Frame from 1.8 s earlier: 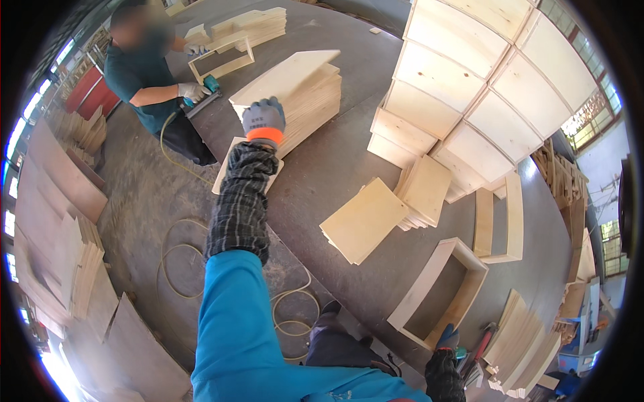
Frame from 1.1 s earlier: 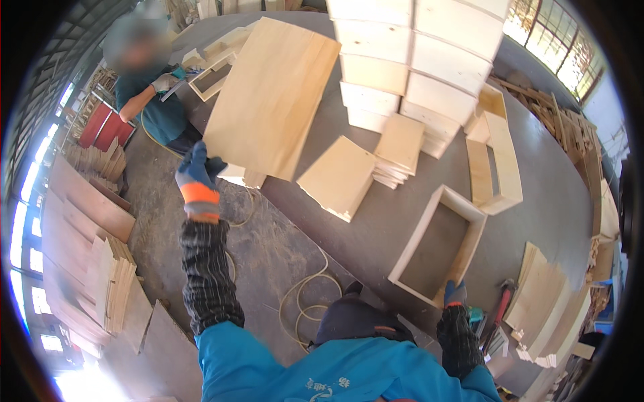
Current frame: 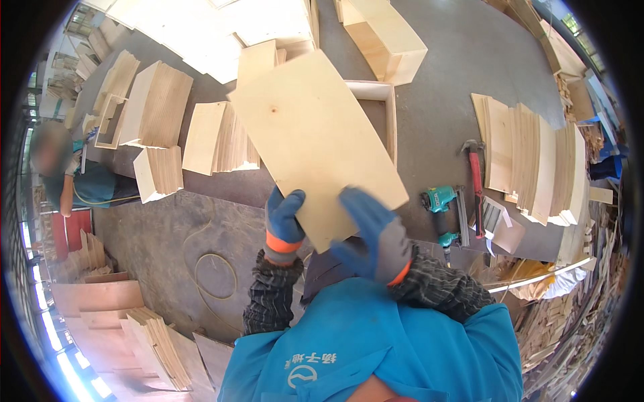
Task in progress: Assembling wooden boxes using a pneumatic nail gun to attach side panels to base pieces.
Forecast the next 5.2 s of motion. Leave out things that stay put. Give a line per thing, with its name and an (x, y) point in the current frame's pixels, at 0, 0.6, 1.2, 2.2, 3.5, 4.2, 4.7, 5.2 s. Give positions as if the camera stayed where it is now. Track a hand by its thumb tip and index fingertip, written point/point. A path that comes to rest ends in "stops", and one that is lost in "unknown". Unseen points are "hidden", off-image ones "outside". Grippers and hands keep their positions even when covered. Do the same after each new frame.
rectangular plywood base panel: (314, 146) (357, 143) (357, 140) (360, 145) (363, 156) stops
teal pneumatic nail gun: (445, 211) (445, 211) (445, 211) (445, 211) (447, 205) (423, 234) stops
left hand: (301, 196)/(310, 171) (328, 166)/(320, 146) (328, 203)/(322, 177) (323, 204)/(327, 182) (364, 201)/(371, 189) stops
right hand: (344, 237)/(353, 191) (389, 189)/(399, 176) (395, 213)/(395, 191) (400, 213)/(394, 196) (436, 217)/(457, 200) (415, 247)/(415, 241) (414, 244)/(412, 239) (414, 244)/(412, 237)

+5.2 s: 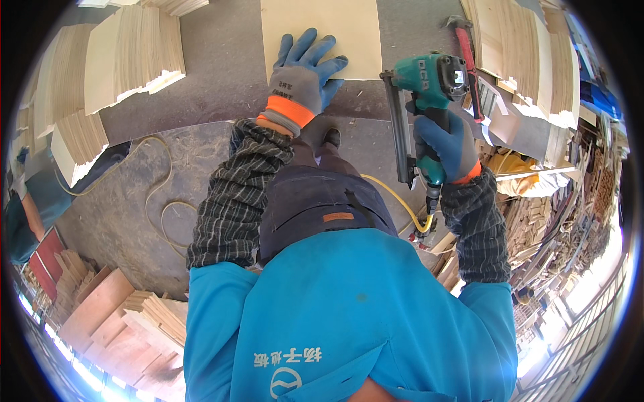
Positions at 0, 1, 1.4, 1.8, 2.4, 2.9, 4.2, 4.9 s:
teal pneumatic nail gun: (427, 106) (348, 105) (322, 99) (318, 97) (337, 100) (345, 102) (401, 109) (439, 83)
left hand: (338, 79)/(345, 62) (281, 84)/(282, 64) (285, 85)/(285, 65) (285, 86)/(288, 66) (285, 87)/(285, 65) (284, 86)/(284, 66) (283, 88)/(282, 68) (287, 11)/(265, 6)
right hand: (424, 122)/(414, 116) (352, 132)/(345, 117) (322, 124)/(326, 121) (317, 122)/(321, 119) (336, 128)/(334, 114) (342, 126)/(341, 113) (395, 130)/(388, 119) (381, 71)/(396, 61)

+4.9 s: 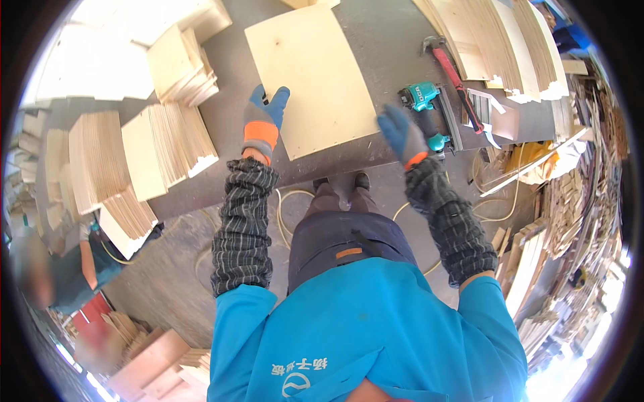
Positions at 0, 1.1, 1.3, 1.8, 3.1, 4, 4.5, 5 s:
rectangular plywood base panel: (312, 78) (303, 93) (304, 92) (301, 95) (285, 107) (283, 110) (295, 102) (325, 85)
teal pneumatic nail gun: (431, 114) (431, 114) (431, 114) (431, 114) (413, 128) (430, 136) (411, 145) (354, 149)
left hand: (285, 93)/(265, 89) (342, 125)/(343, 91) (338, 132)/(342, 102) (335, 129)/(338, 102) (344, 125)/(344, 100) (342, 128)/(341, 100) (277, 160)/(251, 136) (309, 147)/(297, 121)
right hand: (378, 121)/(388, 106) (371, 112)/(374, 98) (370, 121)/(371, 111) (373, 122)/(370, 112) (416, 156)/(410, 146) (433, 163)/(427, 166) (415, 177)/(413, 174) (363, 178)/(358, 167)

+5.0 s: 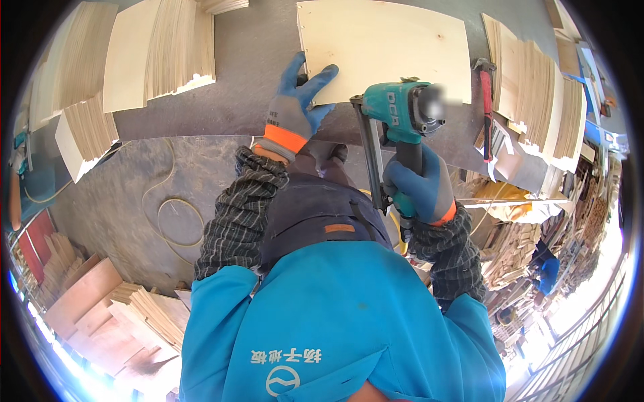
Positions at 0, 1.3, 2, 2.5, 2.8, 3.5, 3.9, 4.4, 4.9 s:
rectangular plywood base panel: (384, 50) (385, 52) (386, 53) (385, 53) (385, 53) (385, 53) (385, 53) (384, 53) (363, 47)
teal pneumatic nail gun: (399, 133) (421, 133) (422, 133) (443, 135) (442, 135) (463, 136) (475, 136) (476, 136) (493, 166)
right hand: (396, 166)/(390, 151) (416, 163)/(409, 148) (417, 163)/(410, 149) (435, 163)/(429, 152) (437, 163)/(431, 154) (459, 159)/(450, 150) (471, 155)/(462, 153) (472, 155)/(462, 152) (485, 181)/(478, 176)

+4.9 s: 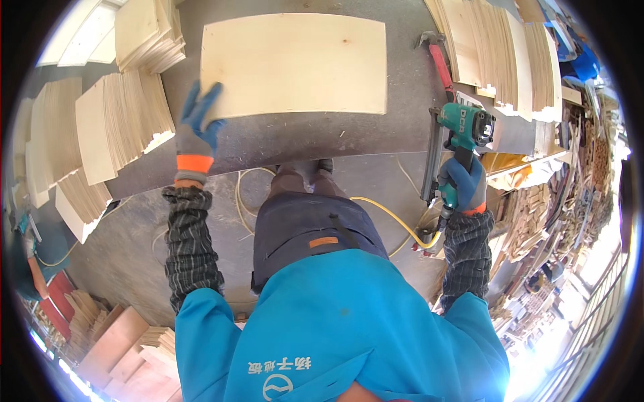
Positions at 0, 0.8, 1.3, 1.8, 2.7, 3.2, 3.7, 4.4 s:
rectangular plywood base panel: (295, 64) (301, 56) (307, 67) stops
teal pneumatic nail gun: (459, 143) (433, 171) (428, 162) (415, 136) (415, 137) (412, 136) (415, 139) (393, 143)
left hand: (223, 117)/(218, 87) (258, 26)/(212, 12) (300, 128)/(288, 103) (302, 124)/(289, 102) (304, 125)/(293, 102) stops
right hand: (453, 161)/(447, 158) (429, 196)/(424, 185) (424, 189)/(419, 180) (413, 162)/(408, 156) (412, 164)/(406, 156) (411, 161)/(402, 155) (412, 169)/(402, 160) (393, 174)/(383, 164)

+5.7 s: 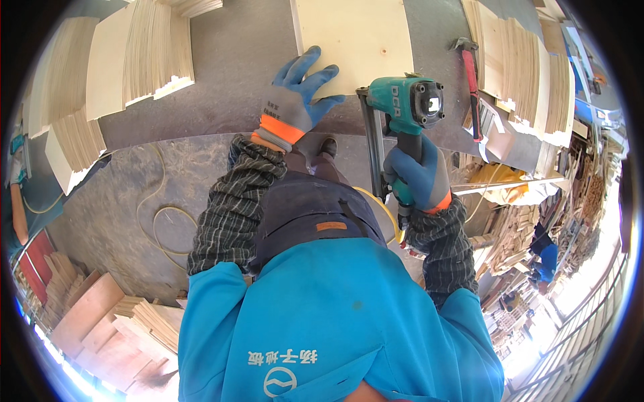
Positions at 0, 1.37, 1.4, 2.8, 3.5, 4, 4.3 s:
rectangular plywood base panel: (354, 40) (355, 39) (359, 43) (396, 45) stops
teal pneumatic nail gun: (401, 126) (442, 134) (447, 139) (391, 118) (385, 116) (385, 116) (408, 123)
left hand: (338, 96)/(336, 70) (309, 100)/(325, 80) (299, 96)/(313, 76) (333, 88)/(330, 62) stops
right hand: (398, 156)/(389, 140) (432, 163)/(427, 150) (435, 165)/(431, 152) (386, 148)/(380, 131) (380, 145)/(374, 128) (379, 145)/(374, 129) (399, 153)/(394, 145)

